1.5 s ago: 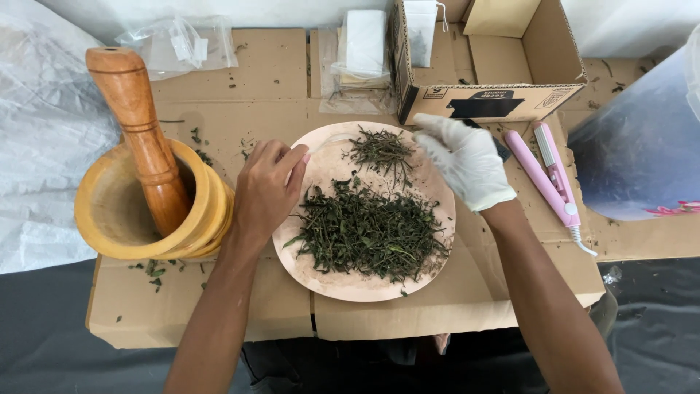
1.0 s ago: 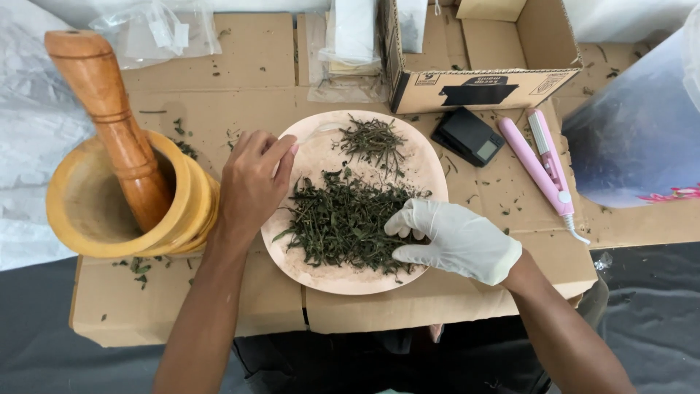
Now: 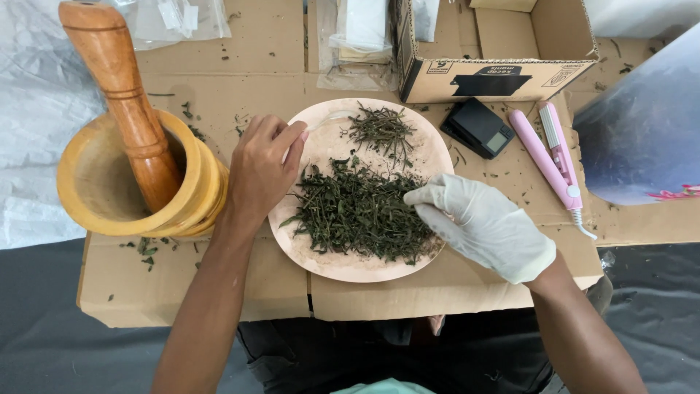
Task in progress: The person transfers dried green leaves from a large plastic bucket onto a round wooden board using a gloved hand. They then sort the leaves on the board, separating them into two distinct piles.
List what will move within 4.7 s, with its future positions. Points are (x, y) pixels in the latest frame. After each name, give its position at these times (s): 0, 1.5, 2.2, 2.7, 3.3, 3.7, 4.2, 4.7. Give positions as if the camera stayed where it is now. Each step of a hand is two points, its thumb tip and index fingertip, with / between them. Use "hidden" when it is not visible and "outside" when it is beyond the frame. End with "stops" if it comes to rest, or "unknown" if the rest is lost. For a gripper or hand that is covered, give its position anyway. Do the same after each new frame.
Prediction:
clear plastic spoon: (324, 119) (336, 149) (338, 157) (334, 141) (325, 133) (322, 130) (318, 122) (320, 123)
left hand: (303, 133)/(306, 132) (311, 159)/(315, 160) (314, 165)/(320, 165) (310, 151)/(314, 151) (303, 144)/(306, 141) (300, 141)/(304, 138) stops
right hand: (420, 207)/(405, 197) (413, 161)/(409, 156) (397, 156)/(396, 149) (391, 158)/(389, 153) (382, 137)/(385, 126) (354, 157)/(362, 147) (370, 150)/(363, 134) (407, 172)/(408, 164)

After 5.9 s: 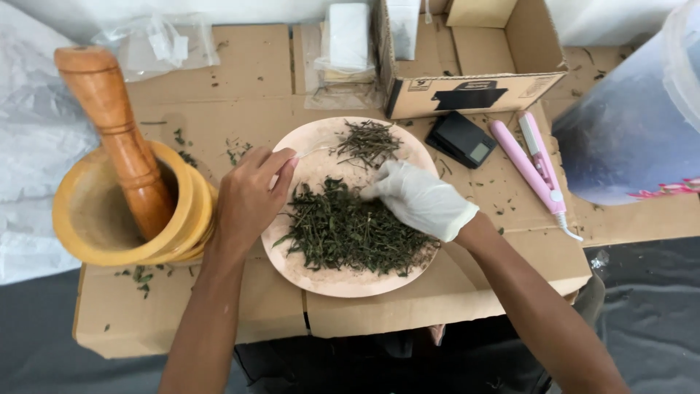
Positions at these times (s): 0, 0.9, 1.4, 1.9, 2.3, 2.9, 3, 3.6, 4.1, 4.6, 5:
clear plastic spoon: (315, 150) (317, 148) (317, 148) (317, 149) (318, 149) (317, 149) (317, 149) (319, 147) (334, 196) (345, 194) (314, 139)
dried stem with a green leaf: hidden hidden hidden hidden hidden hidden (404, 218) (386, 203) (389, 193) (391, 182) (377, 127)
left hand: (295, 162)/(296, 158) (295, 162)/(296, 158) (294, 162)/(297, 157) (292, 163)/(296, 157) (294, 162)/(297, 157) (292, 163)/(297, 158) (292, 162)/(296, 158) (301, 163)/(301, 154) (338, 203)/(341, 186) (337, 214)/(337, 188) (288, 155)/(287, 165)
right hand: (375, 177)/(370, 152) (399, 193)/(393, 183) (388, 200)/(382, 187) (394, 198)/(390, 182) (396, 195)/(396, 183) (399, 203)/(388, 190) (402, 205)/(389, 192) (386, 198)/(380, 183) (349, 201)/(345, 179) (397, 165)/(392, 157) (389, 114)/(392, 108)

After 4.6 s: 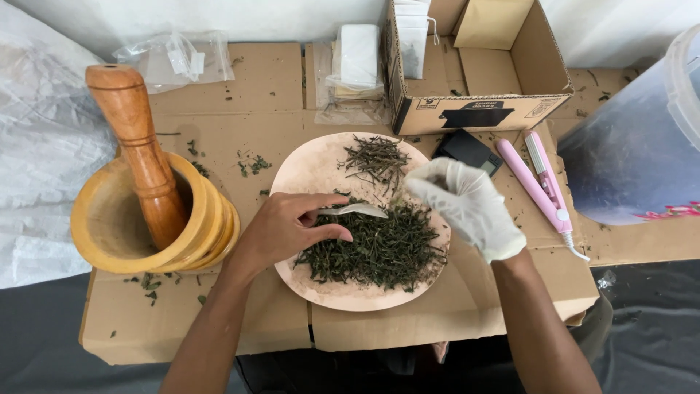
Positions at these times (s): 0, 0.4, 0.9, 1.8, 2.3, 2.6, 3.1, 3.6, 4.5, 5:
clear plastic spoon: (352, 209) (323, 154) (327, 161) (331, 164) (330, 165) (330, 164) (330, 163) (324, 159) stops
dried stem with a green leaf: (398, 198) (385, 144) (377, 144) hidden hidden hidden hidden hidden hidden hidden
left hand: (344, 229)/(345, 203) (297, 170)/(295, 179) (309, 178)/(305, 177) (310, 178)/(307, 175) (309, 178)/(306, 174) (309, 178)/(306, 174) (309, 179)/(306, 174) (302, 174)/(299, 172) stops
right hand: (404, 181)/(400, 174) (397, 131)/(400, 125) (419, 209)/(412, 198) (426, 233)/(420, 223) (425, 229)/(420, 220) (431, 223)/(427, 215) (424, 192)/(419, 183) (380, 143)/(380, 128) (401, 144)/(391, 132) (397, 147)/(392, 126)

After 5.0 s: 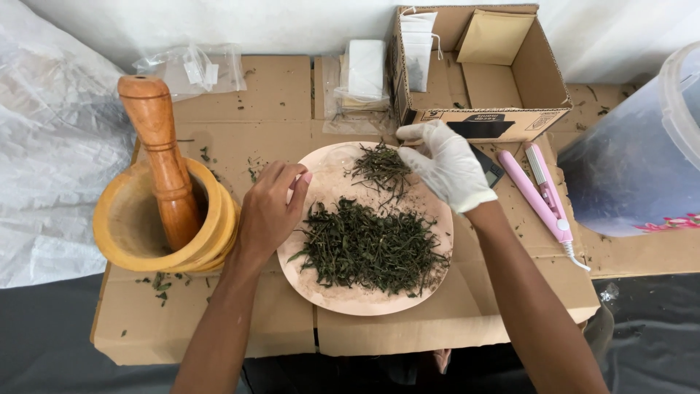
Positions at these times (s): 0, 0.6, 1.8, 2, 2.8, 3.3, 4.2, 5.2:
right hand: (402, 154)/(399, 134) (418, 227)/(411, 217) (378, 249)/(370, 231) (375, 246)/(368, 234) (394, 200)/(391, 194) (383, 147)/(381, 135) (401, 238)/(392, 228) (435, 245)/(425, 233)

